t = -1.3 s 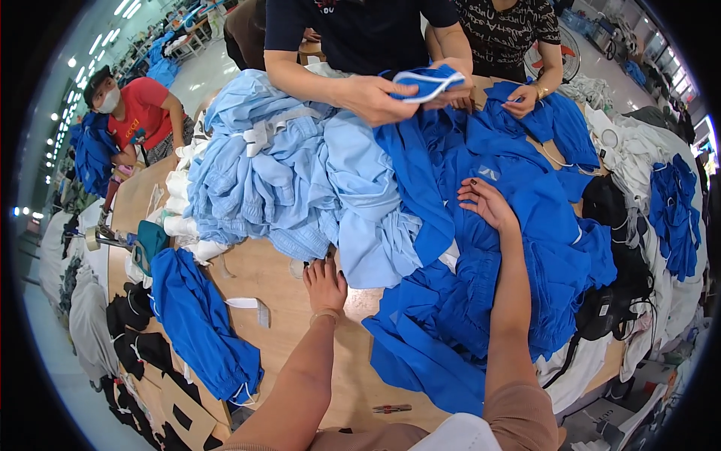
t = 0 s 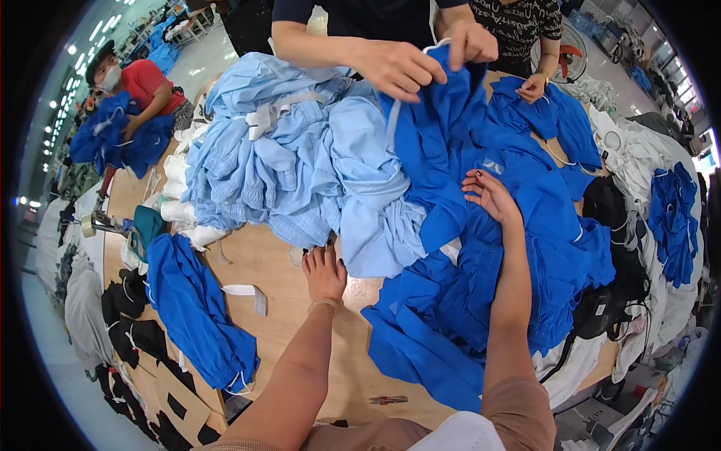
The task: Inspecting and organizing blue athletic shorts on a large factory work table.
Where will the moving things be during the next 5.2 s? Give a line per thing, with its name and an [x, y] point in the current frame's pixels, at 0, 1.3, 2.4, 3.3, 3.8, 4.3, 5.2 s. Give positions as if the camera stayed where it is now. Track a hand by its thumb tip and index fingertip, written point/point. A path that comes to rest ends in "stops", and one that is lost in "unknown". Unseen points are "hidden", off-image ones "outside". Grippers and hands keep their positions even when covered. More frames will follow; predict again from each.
blue athletic shorts with white drawstring: [434, 135] [323, 346] outside outside outside outside [179, 409]
left hand: [340, 264]/[329, 246] [161, 302]/[163, 256] outside [184, 443]/[170, 431] [188, 446]/[172, 440] outside [102, 405]/[95, 395]
right hand: [479, 174]/[469, 173] [89, 326]/[80, 270] outside outside outside outside [219, 426]/[207, 400]

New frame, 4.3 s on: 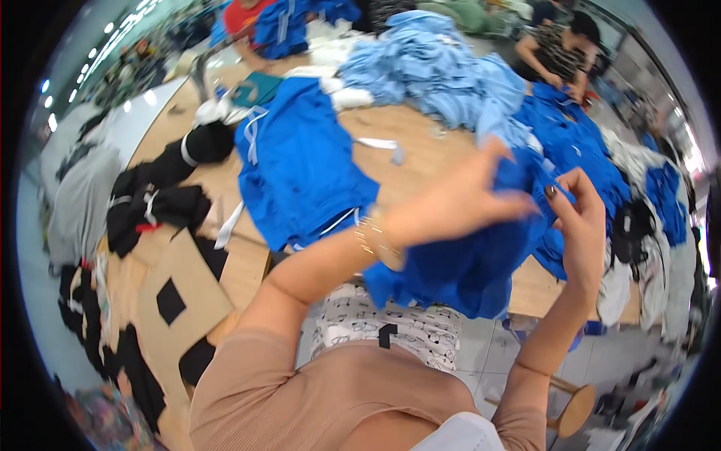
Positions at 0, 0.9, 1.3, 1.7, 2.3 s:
blue athletic shorts with white drawstring: [473, 254] [314, 147] [282, 100] [297, 159] [309, 175]
left hand: [515, 208]/[503, 161] [268, 5]/outside [266, 175]/[258, 133] [329, 237]/[336, 219] [317, 130]/[314, 113]
right hand: [554, 194]/[562, 197] [335, 234]/[326, 198] [271, 89]/[263, 68] [306, 118]/[298, 103] [308, 182]/[315, 157]

